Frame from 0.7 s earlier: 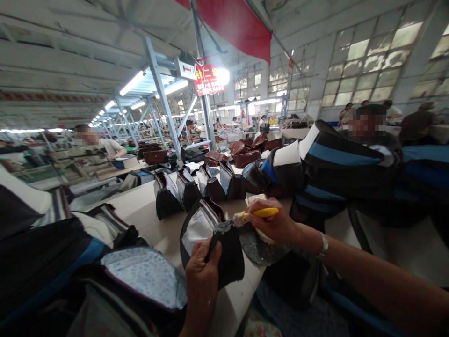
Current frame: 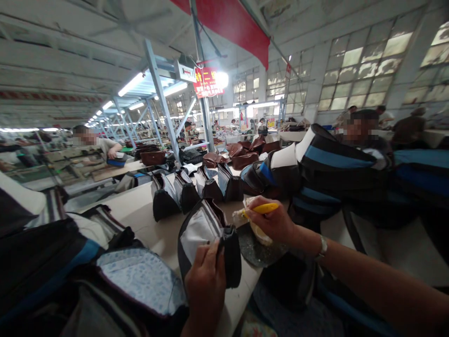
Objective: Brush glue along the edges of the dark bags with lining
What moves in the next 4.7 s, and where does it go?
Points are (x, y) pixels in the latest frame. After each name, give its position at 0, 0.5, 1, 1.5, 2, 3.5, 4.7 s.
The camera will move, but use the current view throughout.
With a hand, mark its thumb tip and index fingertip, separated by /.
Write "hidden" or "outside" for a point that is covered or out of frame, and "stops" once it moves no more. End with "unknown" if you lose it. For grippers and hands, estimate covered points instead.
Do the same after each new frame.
yellow-handled glue brush: (255, 212) (251, 220) (251, 217) (236, 247) (249, 226) (292, 229) (234, 225)
dark brown bag with white lining: (209, 243) (213, 249) (218, 243) (219, 247) (222, 255) (189, 232) (202, 256)
left hand: (222, 252)/(222, 241) (229, 263)/(234, 252) (200, 230)/(198, 229) (212, 237)/(197, 231) (208, 237)/(212, 237) (182, 205)/(181, 210) (216, 262)/(216, 264)
right hand: (247, 214)/(249, 216) (242, 228)/(248, 229) (254, 205)/(259, 213) (241, 231)/(245, 236) (252, 217)/(255, 221) (293, 223)/(293, 226) (229, 219)/(233, 224)

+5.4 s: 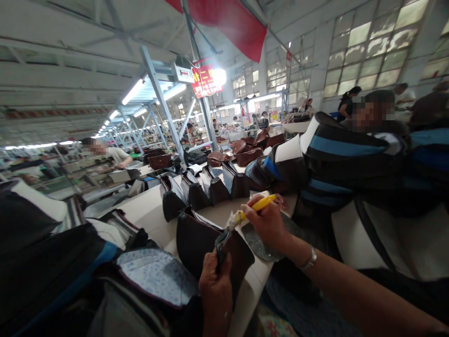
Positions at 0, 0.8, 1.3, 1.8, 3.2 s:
yellow-handled glue brush: (250, 210) (241, 225) (249, 227) (263, 207) (248, 221)
dark brown bag with white lining: (213, 248) (212, 245) (214, 247) (232, 239) (234, 247)
left hand: (228, 254)/(226, 256) (234, 251)/(235, 246) (242, 249)/(242, 248) (220, 240)/(217, 238) (220, 242)/(213, 238)
right hand: (242, 208)/(246, 214) (232, 231)/(237, 230) (240, 235)/(247, 236) (264, 197)/(271, 206) (248, 213)/(252, 216)

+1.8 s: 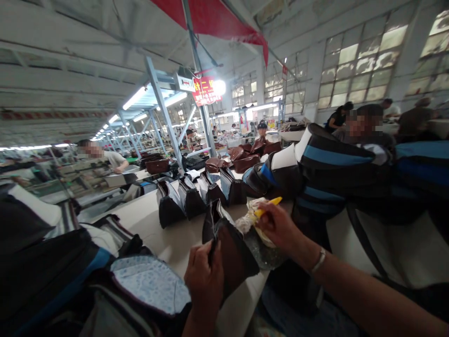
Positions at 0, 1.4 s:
yellow-handled glue brush: (258, 213) (244, 227)
right hand: (259, 204)/(266, 213) (244, 219)/(248, 222)

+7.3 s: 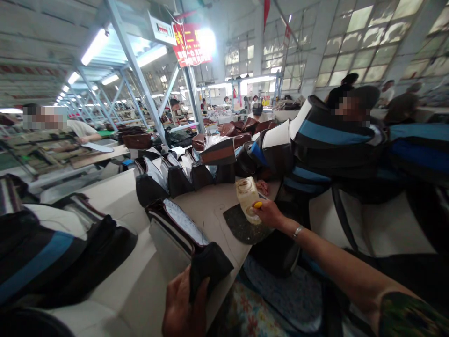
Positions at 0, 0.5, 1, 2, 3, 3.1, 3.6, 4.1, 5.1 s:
yellow-handled glue brush: (257, 206) (263, 211) (266, 197) (191, 229) (192, 218) (203, 200) (187, 289) (184, 247) (187, 257)
dark blue-striped bag with floral lining: (188, 251) (193, 259) (188, 266) (187, 270) (189, 271) (182, 272) (171, 291) (160, 308) (174, 290)
left hand: (201, 284)/(200, 270) (194, 278)/(194, 261) (198, 263)/(201, 250) (197, 264)/(201, 252) (198, 273)/(205, 256) (189, 278)/(192, 260) (157, 310)/(143, 281) (127, 293)/(145, 270) (166, 287)/(164, 267)
right hand: (252, 209)/(253, 209) (260, 215)/(257, 215) (257, 200)/(257, 202) (176, 249)/(183, 245) (186, 230)/(196, 233) (188, 209)/(194, 210) (194, 256)/(194, 268) (178, 240)/(182, 240) (152, 282)/(159, 293)

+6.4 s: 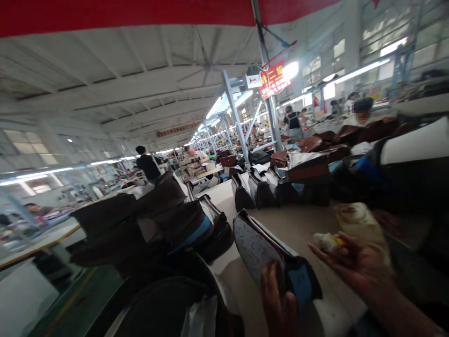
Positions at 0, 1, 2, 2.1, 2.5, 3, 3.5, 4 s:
yellow-handled glue brush: hidden (322, 249) (322, 242) (321, 248) (321, 238) (309, 256) (297, 275) (306, 245)
dark blue-striped bag with floral lining: (275, 264) (278, 264) (281, 268) (283, 269) (285, 269) (289, 264) (272, 263) (276, 264)
left hand: (281, 285)/(270, 262) (292, 267)/(289, 280) (316, 284)/(323, 282) (314, 284)/(323, 280) (317, 288)/(327, 286) (282, 273)/(284, 271) (279, 294)/(261, 268) (268, 264)/(266, 259)

